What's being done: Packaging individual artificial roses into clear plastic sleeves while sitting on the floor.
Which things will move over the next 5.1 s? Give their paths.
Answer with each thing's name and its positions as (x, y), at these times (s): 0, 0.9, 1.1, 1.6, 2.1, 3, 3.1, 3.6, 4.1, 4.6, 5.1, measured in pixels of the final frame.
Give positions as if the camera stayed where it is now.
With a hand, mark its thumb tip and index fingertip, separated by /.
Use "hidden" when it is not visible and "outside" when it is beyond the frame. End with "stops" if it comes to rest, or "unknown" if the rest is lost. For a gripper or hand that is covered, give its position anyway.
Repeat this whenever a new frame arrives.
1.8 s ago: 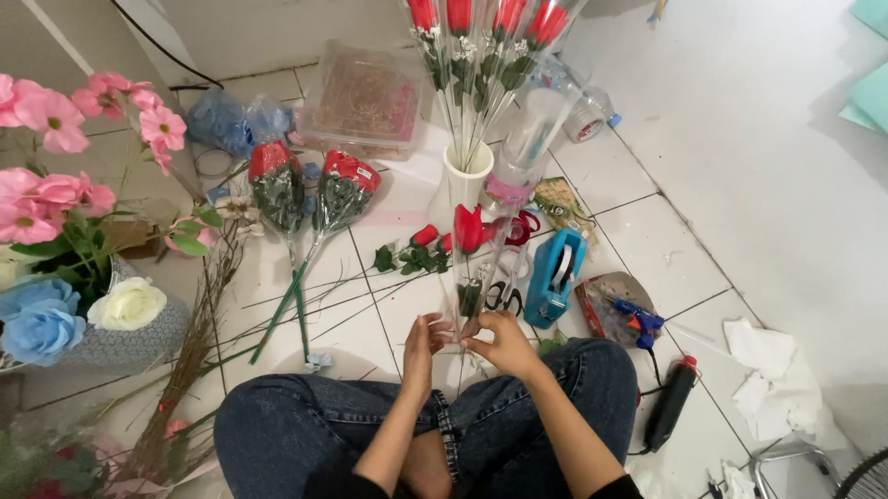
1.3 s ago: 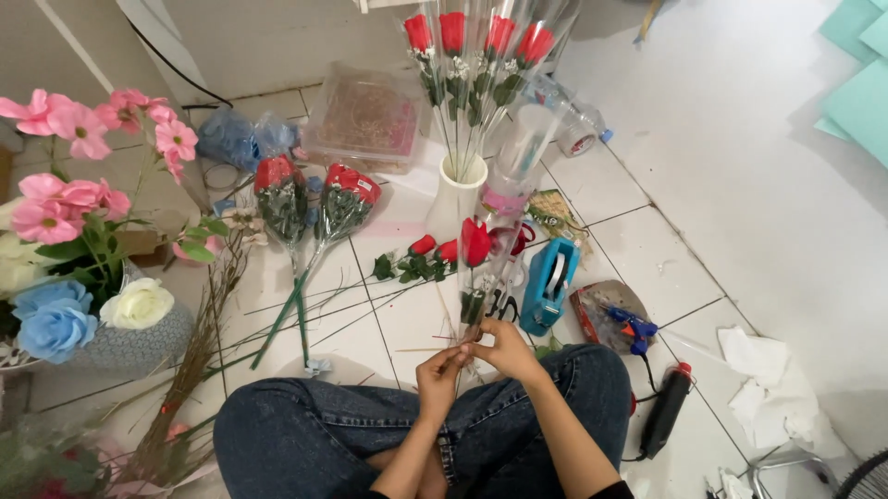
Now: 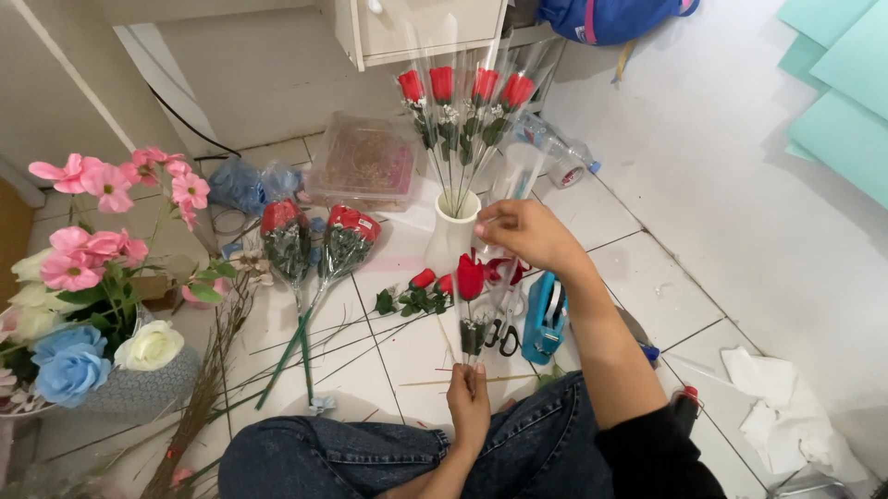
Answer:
red artificial rose in clear plastic sleeve: (470, 301) (476, 309) (482, 307) (478, 318) (477, 311) (431, 245) (434, 244) (448, 233) (425, 283) (399, 286) (425, 284)
left hand: (479, 367)/(475, 384) (496, 378)/(466, 391) (497, 375)/(470, 391) (493, 405)/(460, 393) (475, 400)/(451, 385) (463, 323)/(470, 293) (466, 324)/(468, 288) (462, 339)/(443, 304) (440, 365)/(435, 351) (438, 372)/(440, 363) (440, 367)/(440, 360)
right hand: (478, 229)/(476, 224) (492, 203)/(496, 165) (451, 242)/(479, 234) (453, 262)/(477, 266) (540, 217)/(527, 205) (448, 348)/(447, 353) (452, 348)/(451, 354) (453, 335)/(451, 339) (437, 368)/(436, 366) (441, 373)/(439, 372) (444, 373)/(442, 368)

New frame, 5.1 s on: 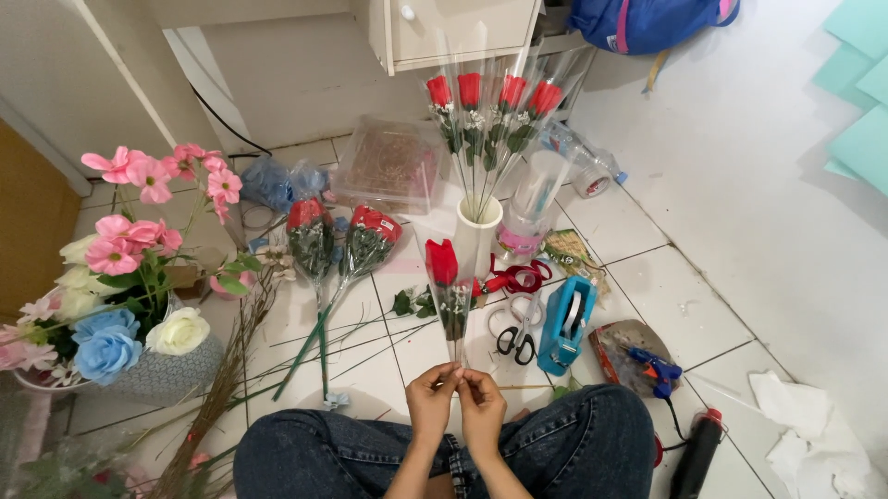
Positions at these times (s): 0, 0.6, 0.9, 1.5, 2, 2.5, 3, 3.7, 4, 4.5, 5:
red artificial rose in clear plastic sleeve: (448, 287) (442, 278) (439, 269) (444, 274) (449, 277) (453, 247) (426, 262) (402, 273) (430, 271) (428, 268) (398, 255)
left hand: (459, 371)/(460, 365) (463, 374)/(464, 361) (464, 373)/(469, 363) (463, 368)/(464, 359) (467, 372)/(468, 360) (457, 358)/(462, 354) (447, 369)/(456, 375) (439, 373)/(445, 386) (443, 369)/(450, 375) (443, 367)/(452, 365) (444, 352)/(454, 348)
right hand: (463, 377)/(461, 372) (467, 373)/(464, 374) (468, 372)/(464, 374) (464, 377)/(463, 372) (469, 374)/(468, 371) (460, 381)/(465, 375) (449, 392)/(444, 397) (443, 397)/(440, 399) (445, 390)/(441, 391) (449, 390)/(444, 393) (452, 369)/(447, 360)

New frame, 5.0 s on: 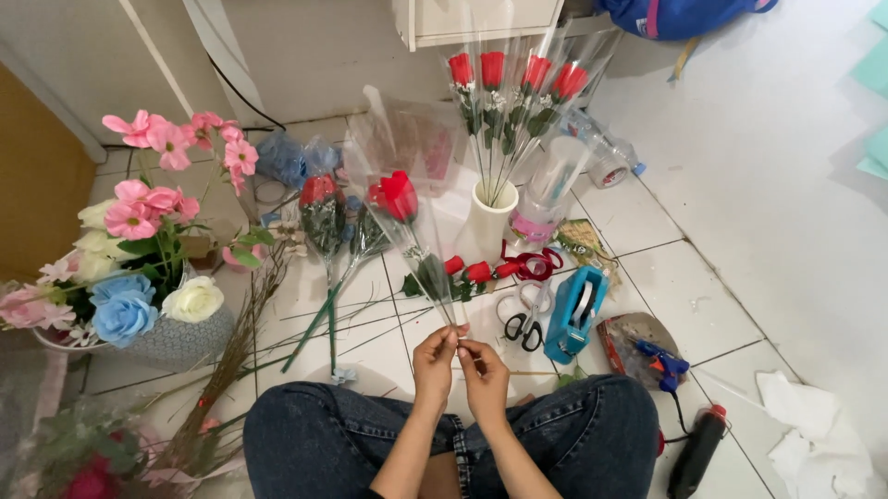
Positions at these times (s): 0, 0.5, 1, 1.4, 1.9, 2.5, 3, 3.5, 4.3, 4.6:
red artificial rose in clear plastic sleeve: (413, 234) (440, 229) (453, 236) (443, 218) (467, 200) (494, 297) (500, 306) (519, 336) (455, 277) (463, 291)
left hand: (456, 332)/(465, 330) (463, 339)/(469, 332) (468, 342)/(472, 334) (440, 317)/(446, 312) (378, 290)/(382, 282) (380, 372)/(389, 351) (393, 382)/(403, 386) (417, 438)/(422, 449) (347, 350)/(354, 346) (349, 363)/(356, 354)
right hand: (463, 350)/(458, 341) (467, 347)/(465, 347) (468, 347)/(466, 347) (519, 292)/(516, 291) (563, 201)/(565, 183) (556, 262)/(560, 266) (570, 277)/(578, 284) (595, 302)/(598, 296) (549, 240)/(549, 222) (514, 242)/(512, 241)

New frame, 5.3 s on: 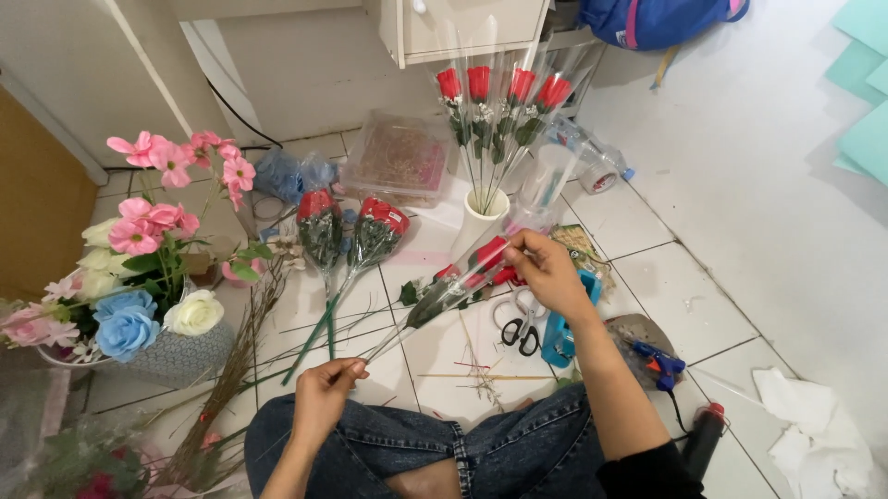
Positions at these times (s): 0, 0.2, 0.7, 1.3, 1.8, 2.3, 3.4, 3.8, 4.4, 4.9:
red artificial rose in clear plastic sleeve: (462, 281) (465, 283) (473, 290) (487, 246) (470, 203) (470, 227) (478, 221) (484, 227) (502, 205) (541, 223)
left hand: (360, 365)/(364, 363) (364, 367)/(372, 377) (382, 385)/(390, 391) (413, 354)/(421, 359) (448, 319)/(455, 315) (449, 340)/(452, 332) (471, 359)/(481, 363) (480, 368)/(488, 370) (444, 331)/(450, 327) (453, 330)/(453, 320)
right hand: (508, 248)/(511, 264) (509, 251)/(512, 263) (512, 259)/(513, 269) (579, 219)/(596, 197) (460, 297)/(469, 261) (440, 303)/(470, 269) (463, 273)/(457, 257) (487, 286)/(460, 265) (467, 266)/(491, 231) (482, 251)/(494, 244)

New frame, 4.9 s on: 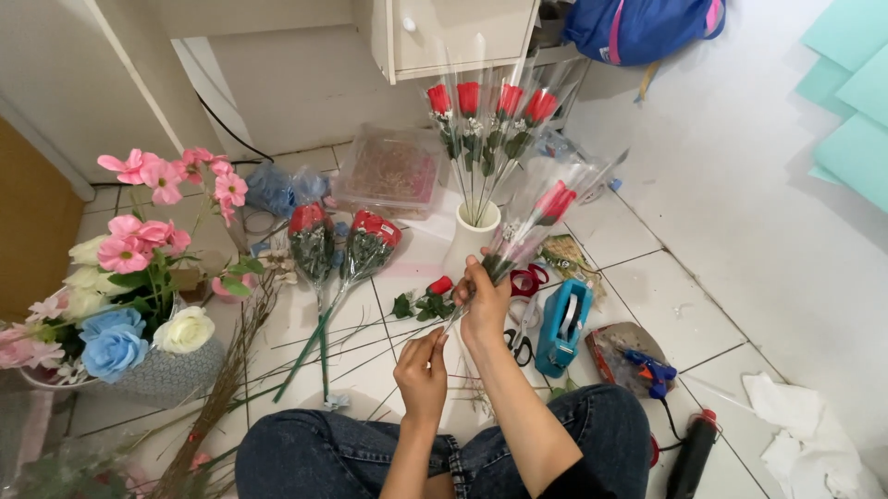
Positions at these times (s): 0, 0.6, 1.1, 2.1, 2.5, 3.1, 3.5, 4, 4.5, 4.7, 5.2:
red artificial rose in clear plastic sleeve: (527, 233) (494, 230) (487, 251) (404, 229) (405, 237) (406, 230) (402, 223) (416, 226) (423, 224) (423, 223) (415, 223)
left hand: (443, 339)/(443, 330) (458, 351)/(462, 346) (460, 360)/(462, 351) (431, 346)/(432, 340) (437, 361)/(442, 356) (449, 364)/(458, 357) (448, 363)/(457, 357) (458, 367)/(465, 361) (462, 367)/(472, 360) (461, 366)/(471, 358) (454, 364)/(462, 361)
right hand: (471, 260)/(483, 254) (459, 295)/(458, 275) (475, 328)/(447, 302) (570, 344)/(587, 347) (562, 335)/(582, 341) (558, 362)/(557, 367) (491, 356)/(484, 315) (467, 368)/(475, 360) (467, 368)/(480, 360) (466, 366)/(481, 359) (461, 364)/(478, 357)

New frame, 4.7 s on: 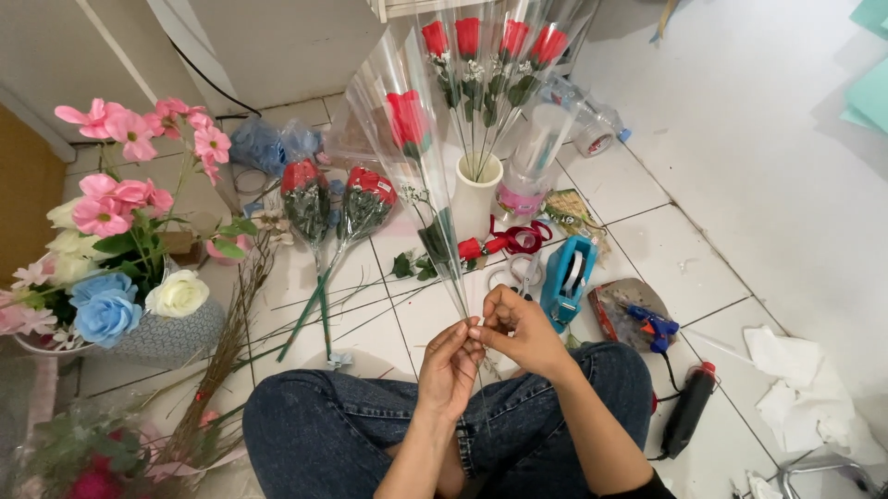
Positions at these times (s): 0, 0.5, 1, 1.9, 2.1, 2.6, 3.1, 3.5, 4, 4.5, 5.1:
red artificial rose in clear plastic sleeve: (423, 179) (414, 179) (425, 176) (365, 192) (366, 189) (389, 176) (420, 163) (419, 164) (433, 155) (449, 145) (465, 187)
left hand: (465, 328)/(475, 320) (458, 326)/(467, 323) (459, 323)/(469, 320) (448, 314)/(453, 308) (448, 316)/(451, 309) (456, 317)/(458, 304) (465, 315)/(469, 304) (470, 316)/(477, 300) (469, 307)/(469, 307) (467, 306)/(468, 309) (464, 318)/(463, 324)
right hand: (471, 329)/(487, 322) (466, 327)/(483, 320) (469, 324)/(485, 315) (458, 328)/(461, 323) (457, 330)/(463, 321) (461, 321)/(460, 317) (473, 322)/(470, 322) (473, 322)/(471, 320) (479, 317)/(477, 316) (476, 317)/(478, 315) (443, 240)/(437, 250)

